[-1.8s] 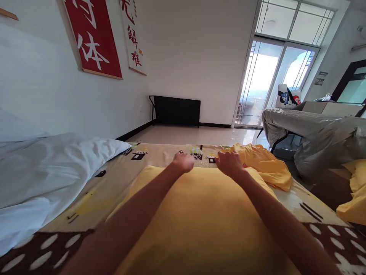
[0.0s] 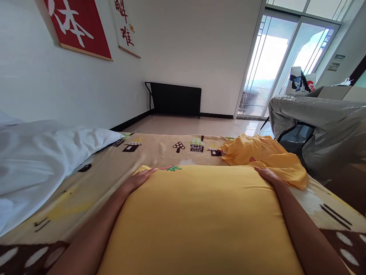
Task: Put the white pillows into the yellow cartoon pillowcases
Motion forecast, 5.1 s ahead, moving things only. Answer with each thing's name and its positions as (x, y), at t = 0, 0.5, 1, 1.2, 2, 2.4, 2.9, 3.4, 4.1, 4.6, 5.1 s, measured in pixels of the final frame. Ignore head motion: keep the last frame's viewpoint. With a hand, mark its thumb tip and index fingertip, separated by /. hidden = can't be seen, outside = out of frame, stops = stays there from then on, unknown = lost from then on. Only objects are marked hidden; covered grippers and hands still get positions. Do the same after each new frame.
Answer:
pillow in yellow cartoon pillowcase: (201, 223) (201, 219) (200, 214) (199, 211) (204, 208) (205, 207) (203, 214) (206, 247) outside (208, 257) (206, 245)

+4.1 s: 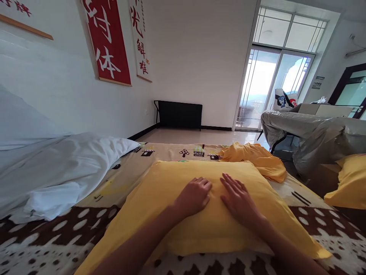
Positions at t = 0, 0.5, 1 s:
left hand: (205, 196)/(210, 192) (185, 203)/(200, 186) (121, 225)/(131, 208)
right hand: (225, 196)/(222, 180) (244, 191)/(238, 179) (284, 209)/(280, 198)

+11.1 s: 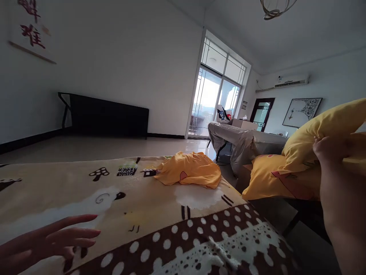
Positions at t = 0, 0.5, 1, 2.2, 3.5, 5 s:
empty yellow cartoon pillowcase: (190, 171) (190, 171) (190, 171) (183, 180) outside outside

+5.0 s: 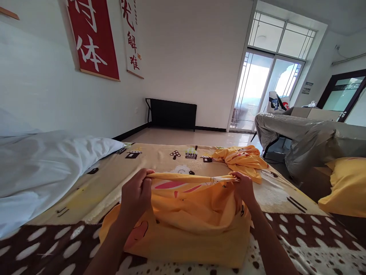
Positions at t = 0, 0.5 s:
empty yellow cartoon pillowcase: (184, 216) (202, 208)
right hand: (235, 181)/(230, 175) (268, 172)/(274, 164)

